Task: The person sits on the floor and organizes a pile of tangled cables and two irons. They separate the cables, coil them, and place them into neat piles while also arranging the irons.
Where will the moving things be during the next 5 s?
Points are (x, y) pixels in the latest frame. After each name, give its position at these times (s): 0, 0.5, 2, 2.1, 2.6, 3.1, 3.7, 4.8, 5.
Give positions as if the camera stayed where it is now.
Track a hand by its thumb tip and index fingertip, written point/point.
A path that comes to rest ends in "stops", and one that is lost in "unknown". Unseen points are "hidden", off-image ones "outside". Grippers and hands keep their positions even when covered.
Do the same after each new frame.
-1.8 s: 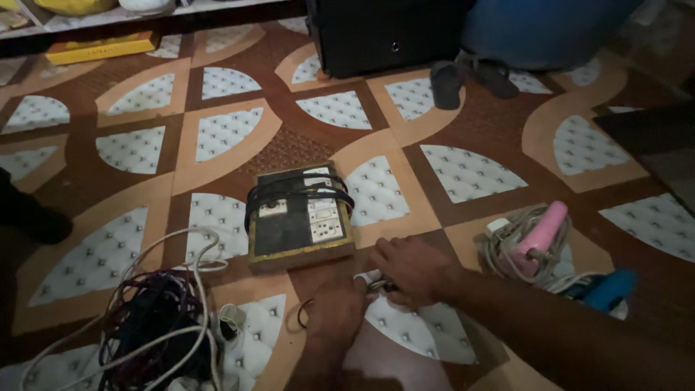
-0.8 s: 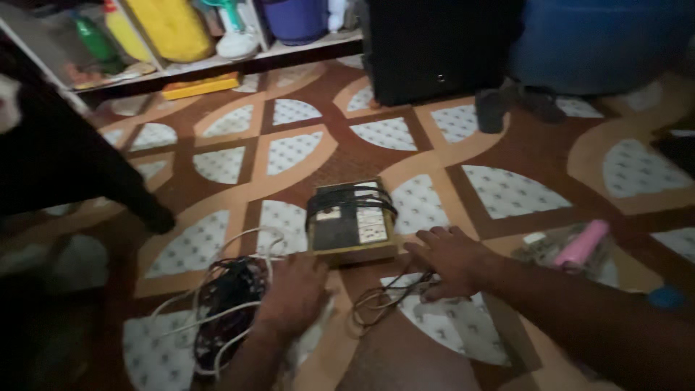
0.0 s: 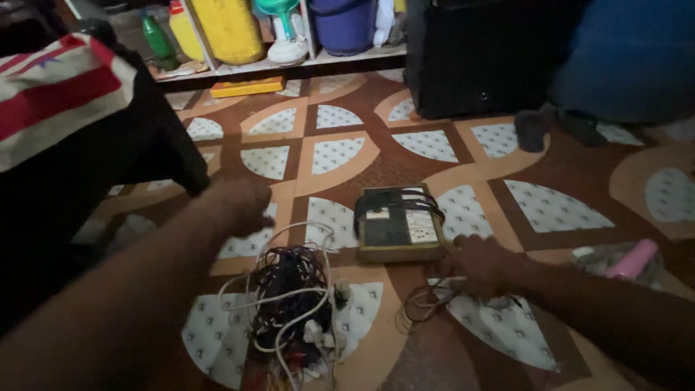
tangled pile of black and white cables: (291, 302) (298, 303) (280, 302) (280, 302) (275, 302) (284, 298) (279, 298) (256, 302) (253, 300)
black oblong power adapter with cord: hidden hidden (304, 337) (304, 337) hidden hidden hidden (307, 336) (306, 321)
left hand: (274, 228)/(260, 211) (301, 303)/(298, 275) (233, 344)/(236, 325) (232, 346)/(235, 327) (255, 307)/(249, 281) (297, 314)/(299, 264) (272, 275)/(263, 267) (221, 283)/(220, 281) (241, 297)/(234, 285)
right hand: (450, 291)/(447, 250) (356, 315)/(355, 302) (301, 316)/(310, 279) (298, 319)/(309, 276) (305, 320)/(304, 296) (321, 360)/(311, 334) (319, 351)/(306, 326) (317, 359)/(309, 324) (312, 336)/(308, 307)

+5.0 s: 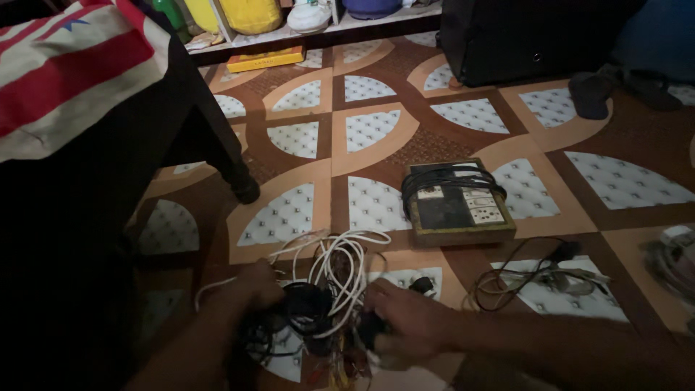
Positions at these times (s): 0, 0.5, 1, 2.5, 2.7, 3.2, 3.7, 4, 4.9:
tangled pile of black and white cables: (309, 304) (332, 316) (445, 294) stops
black oblong power adapter with cord: (371, 326) (393, 217) outside (670, 65) outside (655, 76) (672, 83) (649, 121) (678, 134)
left hand: (280, 294)/(269, 280) (348, 309)/(344, 255) (398, 225)/(388, 238) (577, 108)/(542, 75) (542, 102)/(546, 123) (572, 102)/(549, 90) (595, 35)/(604, 60) (574, 10)/(584, 29) (601, 75)/(568, 93)
right hand: (383, 344)/(371, 310) (402, 206)/(396, 206) outside outside/(660, 14) outside outside/(630, 35) outside/(629, 44) (665, 84)/(585, 89) (674, 91)/(623, 135)

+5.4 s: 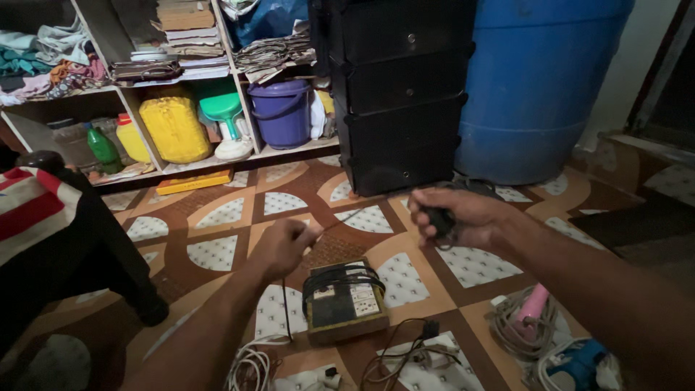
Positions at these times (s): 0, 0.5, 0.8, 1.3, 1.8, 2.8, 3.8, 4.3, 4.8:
black oblong power adapter with cord: (438, 219) (397, 239) (402, 259) (395, 266) (390, 271) (405, 280) (413, 233) (448, 232) (429, 276)
left hand: (321, 229)/(314, 244) (360, 211)/(375, 218) (353, 209)/(359, 217) (398, 215)/(393, 228) (360, 221)/(333, 205) (383, 226)/(364, 208) (404, 242)/(381, 255) (378, 251)/(385, 265) (399, 260)/(399, 248)
right hand: (414, 193)/(415, 211) (382, 204)/(364, 219) (375, 239)/(372, 252) (371, 251)/(373, 261) (365, 262)/(359, 258) (367, 276)/(369, 276) (399, 188)/(398, 215) (424, 182)/(434, 210) (395, 279)/(394, 270)

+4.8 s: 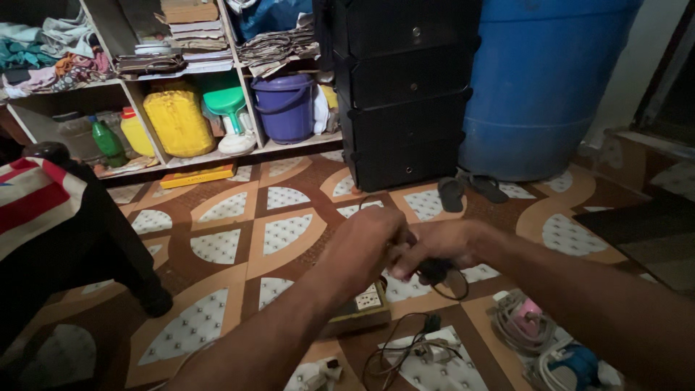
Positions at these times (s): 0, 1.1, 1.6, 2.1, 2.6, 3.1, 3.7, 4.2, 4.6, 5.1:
tangled pile of black and white cables: hidden (232, 386) (232, 386) (232, 386) (232, 386) (232, 386) (232, 386) (232, 386) outside outside
black oblong power adapter with cord: (432, 269) (393, 341) (397, 338) (399, 341) (402, 346) (406, 331) (429, 313) (416, 322) (406, 323) (405, 321)
left hand: (403, 253)/(403, 241) (393, 355)/(402, 341) (402, 372)/(383, 331) (386, 365)/(385, 348) (387, 372)/(383, 366) (381, 365)/(370, 330) (332, 366)/(331, 355) (216, 375)/(205, 366) outside outside
right hand: (398, 271)/(398, 262) (403, 354)/(396, 325) (423, 379)/(391, 335) (416, 353)/(412, 347) (416, 354)/(410, 347) (428, 340)/(420, 336) (447, 327)/(438, 323) (439, 325)/(422, 328) (425, 324)/(415, 328) (432, 330)/(432, 330)

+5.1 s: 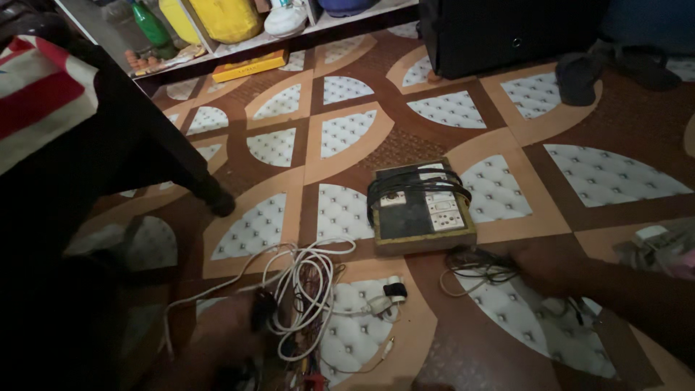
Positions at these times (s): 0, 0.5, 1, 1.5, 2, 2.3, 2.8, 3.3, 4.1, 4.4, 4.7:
tangled pile of black and white cables: (282, 310) (283, 310) (280, 311) (289, 315) (273, 357) outside outside stops
black oblong power adapter with cord: (491, 260) (493, 259) (554, 272) stops
small black charger with thin cord: hidden hidden hidden (272, 302) (251, 226) (296, 104) outside (225, 94) (299, 261) (485, 250) (494, 217)
left hand: (266, 336)/(262, 312) (278, 343)/(264, 328) (303, 361)/(278, 352) (288, 326)/(279, 316) (270, 217)/(277, 209) (300, 123)/(310, 101) outside (226, 77)/(229, 81) (329, 225)/(297, 230) (422, 128)/(424, 121) (469, 166)/(455, 148)
right hand: (521, 268)/(520, 267) (522, 272)/(511, 253) (515, 293)/(513, 232) (512, 276)/(514, 220) (481, 281)/(477, 219) (411, 280)/(416, 208) (386, 207)/(386, 222) (424, 147)/(419, 168) (433, 45)/(418, 30) (429, 77)/(415, 37) (454, 61)/(440, 31)

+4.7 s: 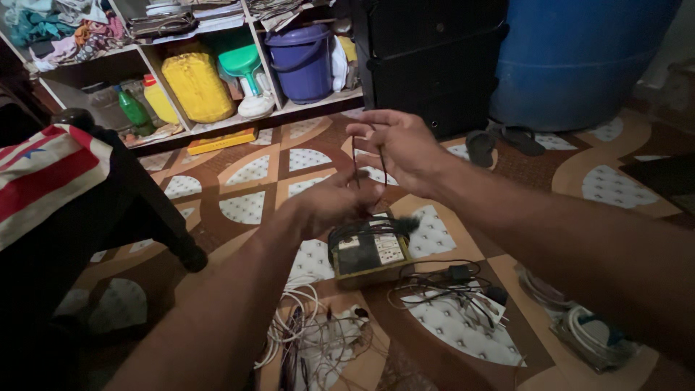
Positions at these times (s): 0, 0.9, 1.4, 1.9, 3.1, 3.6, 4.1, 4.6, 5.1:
small black charger with thin cord: (405, 226) (362, 231) (406, 232) (451, 238) (456, 239) (457, 241) (458, 239) (435, 237) (484, 244)
left hand: (385, 194)/(379, 186) (350, 156)/(363, 171) (313, 131)/(287, 141) (114, 38)/(31, 34) (161, 106)/(92, 72) (174, 115)/(113, 81) (202, 116)/(139, 83) (433, 174)/(413, 165) (377, 168)/(362, 188)
right hand: (367, 134)/(360, 118) (357, 195)/(353, 221) (379, 182)/(380, 201) (426, 175)/(433, 193) (430, 171)/(436, 192) (431, 171)/(436, 192) (430, 168)/(433, 192) (403, 185)/(404, 199) (451, 202)/(461, 213)

